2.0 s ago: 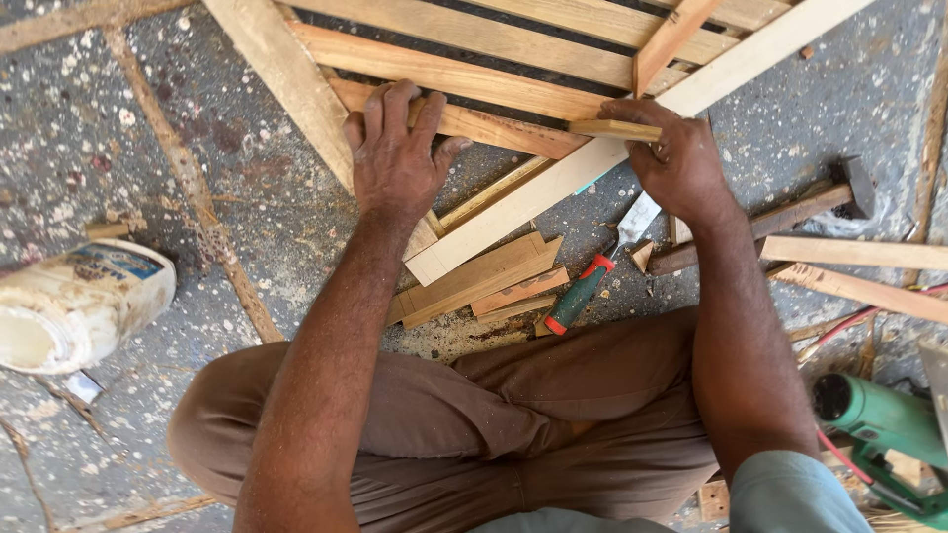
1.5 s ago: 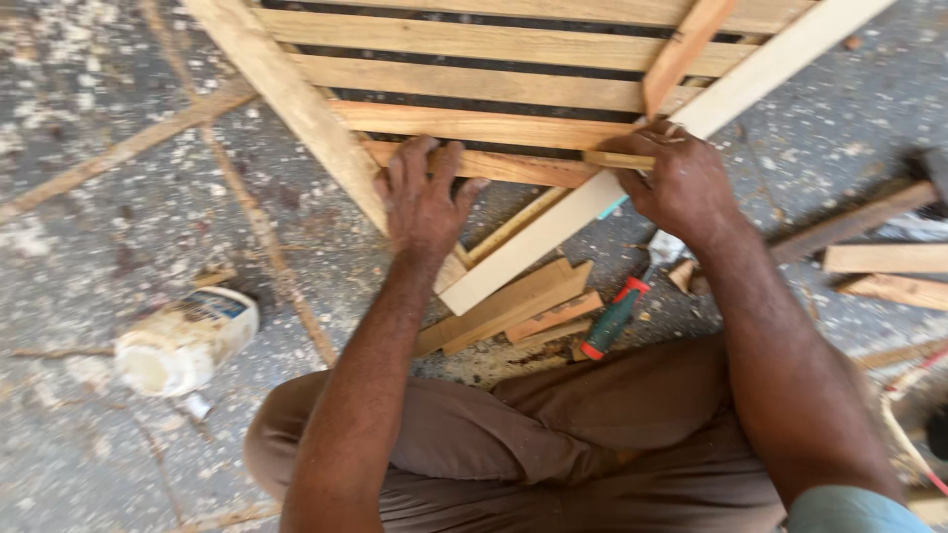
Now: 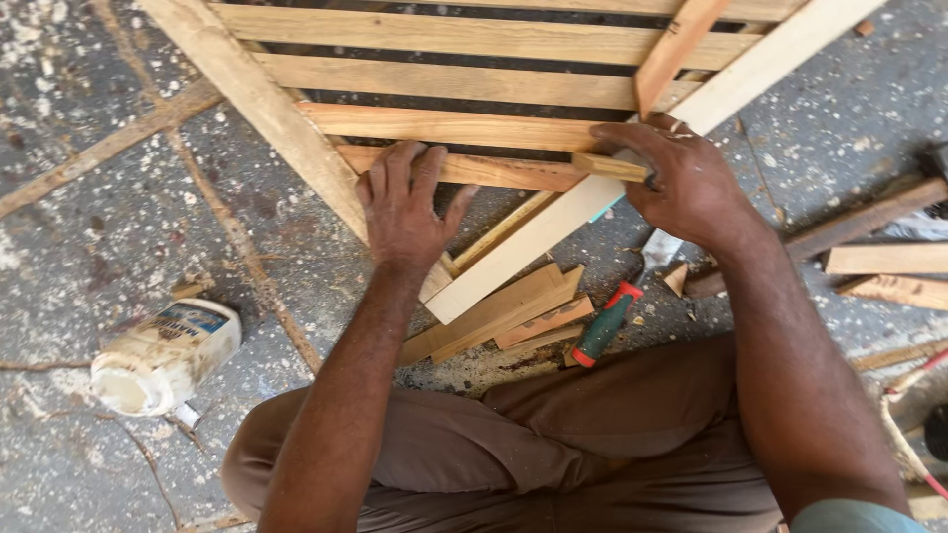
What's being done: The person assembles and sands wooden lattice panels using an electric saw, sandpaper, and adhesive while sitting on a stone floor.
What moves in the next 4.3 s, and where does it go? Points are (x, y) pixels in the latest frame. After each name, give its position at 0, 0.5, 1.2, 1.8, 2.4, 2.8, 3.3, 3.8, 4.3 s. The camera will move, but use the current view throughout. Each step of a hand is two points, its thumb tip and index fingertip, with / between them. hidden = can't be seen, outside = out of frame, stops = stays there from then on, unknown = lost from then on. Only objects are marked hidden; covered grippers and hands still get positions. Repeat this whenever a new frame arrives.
orange wooden slat with angled ends: (462, 169) (457, 180) (462, 187) (458, 182) (456, 182) (457, 178) (457, 187) stops
flat tan wooden straightedge piece: (612, 167) (611, 173) (608, 189) (597, 183) (597, 183) (679, 140) (308, 143) (315, 141) (314, 148)
left hand: (476, 194)/(436, 150) (469, 196)/(434, 164) (477, 209)/(440, 167) (475, 206)/(438, 161) (473, 205)/(439, 161) (473, 205)/(438, 158) (471, 205)/(441, 158) (471, 199)/(448, 165) (472, 200)/(446, 169)
right hand: (630, 190)/(603, 133) (660, 159)/(618, 112) (603, 203)/(596, 155) (585, 196)/(590, 161) (586, 192)/(583, 163) (626, 159)/(632, 142) (347, 149)/(357, 132) (354, 144)/(366, 126) (352, 141)/(368, 128)

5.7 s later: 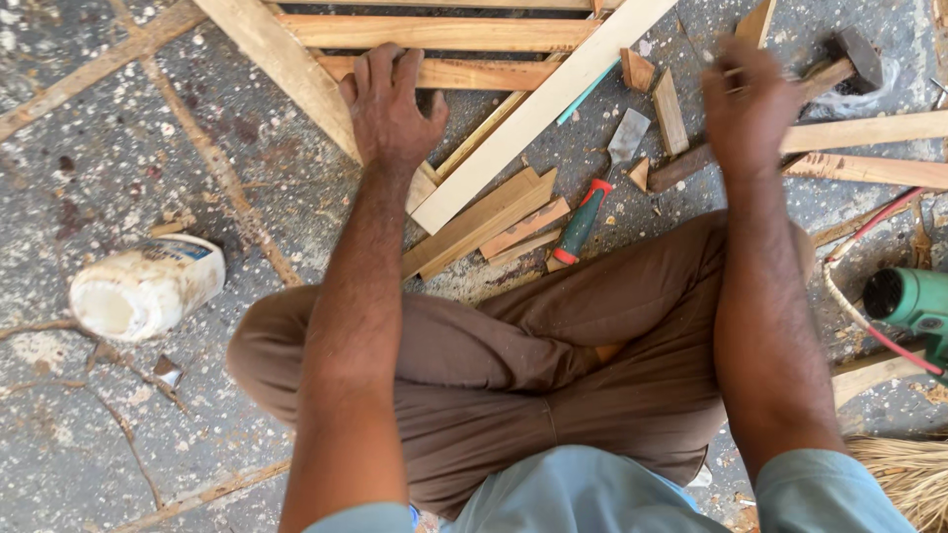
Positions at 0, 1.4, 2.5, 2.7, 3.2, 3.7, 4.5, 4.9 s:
orange wooden slat with angled ends: (441, 74) (402, 225) (422, 237) (422, 221) (430, 196) (434, 50) (459, 4) (459, 7)
flat tan wooden straightedge piece: (752, 30) (764, 148) (764, 148) (764, 148) (771, 89) (647, 53) (576, 56) (577, 55)
left hand: (437, 96)/(411, 54) (428, 226)/(434, 232) (477, 243)/(474, 229) (479, 236)/(474, 226) (491, 211)/(486, 208) (506, 79)/(499, 78) (520, 26)/(517, 31) (532, 27)/(508, 27)
right hand: (709, 77)/(713, 48) (524, 259)/(515, 232) (535, 278)/(532, 232) (570, 246)/(569, 212) (765, 96)/(796, 66) (633, 83)/(651, 36) (568, 102)/(628, 21) (565, 105)/(624, 18)

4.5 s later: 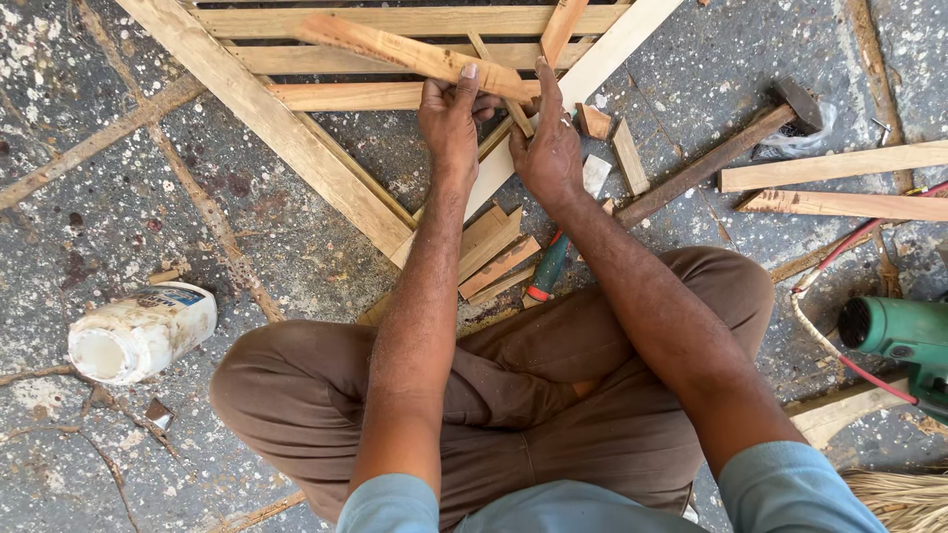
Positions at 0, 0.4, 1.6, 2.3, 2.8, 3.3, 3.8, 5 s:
orange wooden slat with angled ends: (418, 58) (419, 60) (443, 78) (469, 80) (490, 155) (497, 130) (490, 149) (370, 224)
flat tan wooden straightedge piece: (502, 86) (500, 83) (511, 124) stops
green electric circular saw: (908, 333) (908, 333) outside (939, 317) (947, 308) outside outside outside
left hand: (468, 72)/(468, 76) (478, 72)/(461, 74) (477, 86)/(462, 85) (463, 79)/(456, 73) (491, 100)/(480, 83) (483, 97)/(491, 76) (528, 108)/(497, 75) (469, 187)/(448, 164)
right hand: (517, 131)/(551, 62) (513, 133)/(546, 60) outside outside outside outside outside (665, 246)/(669, 223)

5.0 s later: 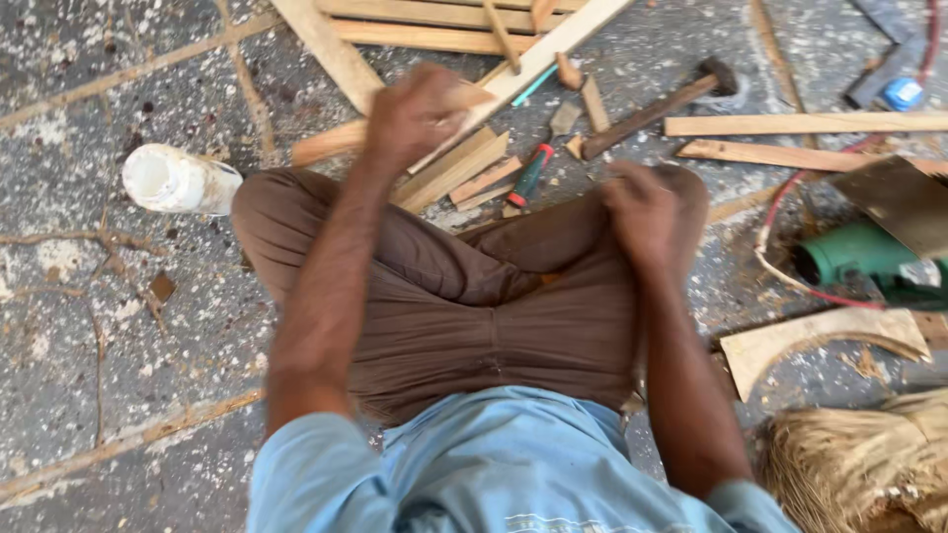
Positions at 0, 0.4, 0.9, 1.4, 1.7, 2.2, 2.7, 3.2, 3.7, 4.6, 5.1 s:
orange wooden slat with angled ends: (378, 127) (155, 89) (271, 166) (322, 200) (341, 213) (353, 260) (301, 277) (314, 269) (359, 238) (451, 257) (431, 268)
arch-cut wooden block with brown backing: (822, 329) (822, 329) (822, 329) (822, 329) (822, 329) (822, 329) (822, 329) (822, 329) (822, 329) (845, 343) (891, 501)
long tan offcut with square end: (444, 163) (444, 163) (444, 163) (444, 163) (444, 163) (432, 173) (442, 174) (478, 173) stops
long tan offcut with pointed end: (456, 173) (456, 173) (456, 173) (456, 173) (456, 173) (456, 173) (387, 218) (354, 244) stops
chisel with green and red handle: (542, 152) (542, 152) (542, 152) (542, 152) (532, 175) (559, 175) stops
left hand: (467, 110)/(453, 83) (324, 28)/outside (511, 222)/(503, 190) (447, 217)/(431, 178) (430, 208)/(424, 181) (410, 243)/(396, 217) (339, 252)/(339, 233) (355, 239)/(341, 224) (402, 231)/(389, 217) (518, 257)/(517, 233) (495, 261)/(487, 234)
right hand: (625, 182)/(630, 164) (589, 161)/(597, 147) unknown

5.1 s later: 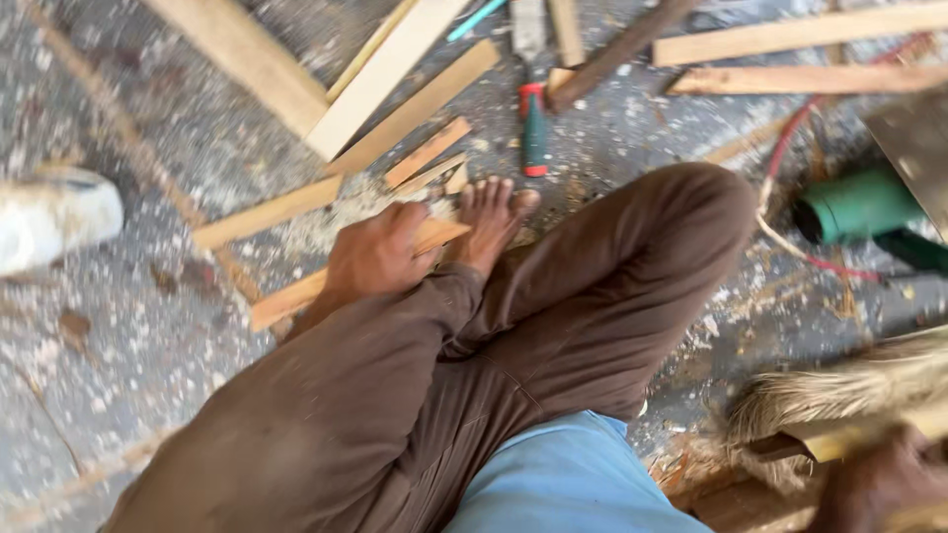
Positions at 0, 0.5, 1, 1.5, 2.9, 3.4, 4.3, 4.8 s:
orange wooden slat with angled ends: (355, 274) (347, 211) (326, 232) (144, 359) (346, 202) (352, 200) (350, 204) (363, 215)
arch-cut wooden block with brown backing: (874, 434) (718, 79) (495, 83) (406, 166) (352, 194) (351, 191) (349, 192) (342, 205)
long tan offcut with square end: (415, 108) (415, 108) (371, 155) (206, 286) (147, 270) stops
long tan offcut with pointed end: (270, 213) (270, 213) (239, 224) (169, 318) (128, 304) stops
short orange wooden offcut: (428, 152) (428, 152) (385, 173) hidden (147, 292) stops
left hand: (436, 247)/(420, 213) (424, 200)/(376, 132) (385, 210)/(355, 158) (233, 317)/(217, 278) (426, 164)/(397, 143) (396, 201)/(379, 163) (384, 211)/(363, 179) (389, 216)/(372, 187)
right hand: (896, 417)/(945, 419) (682, 128)/(702, 67) (551, 128)/(525, 71) (443, 200)/(420, 180) (449, 132)/(428, 98) (443, 136)/(411, 105) (441, 127)/(396, 91) (433, 140)/(406, 110)

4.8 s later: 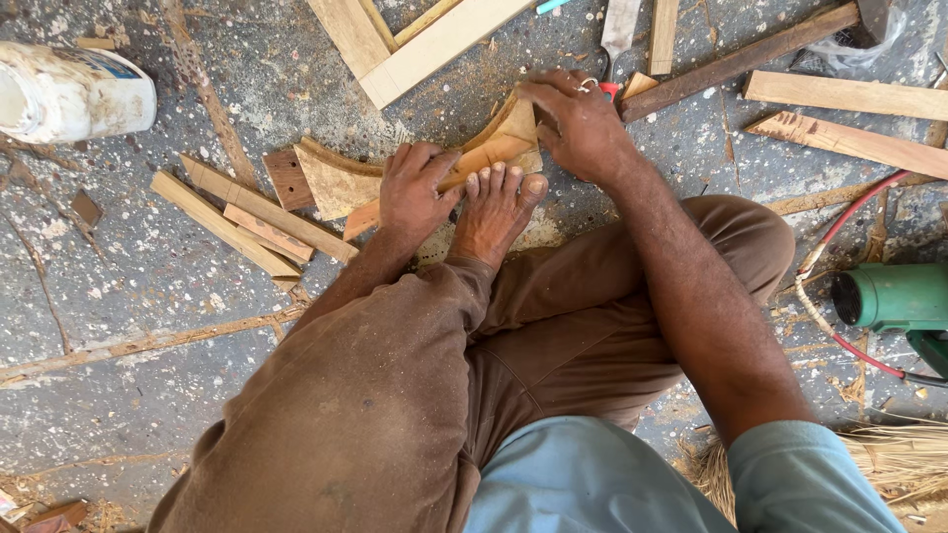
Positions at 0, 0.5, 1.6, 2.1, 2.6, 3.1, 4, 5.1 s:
orange wooden slat with angled ends: (437, 181) (438, 179) (343, 101) (381, 137) (363, 137) (396, 124) (425, 148) (427, 120)
arch-cut wooden block with brown backing: (422, 166) (421, 167) (410, 104) (420, 130) (419, 125) (437, 129) (433, 142) (449, 117)
left hand: (461, 189)/(455, 155) (451, 197)/(443, 159) (362, 108)/(338, 69) (401, 146)/(386, 106) (378, 148)/(368, 112) (414, 143)/(402, 105) (445, 164)/(439, 127) (435, 145)/(431, 105)
right hand: (536, 128)/(520, 89) (531, 141)/(527, 129) (513, 110)/(518, 71) (518, 110)/(518, 61) (510, 162)/(494, 71) (526, 150)/(520, 53) (546, 127)/(544, 84) (576, 121)/(551, 74)

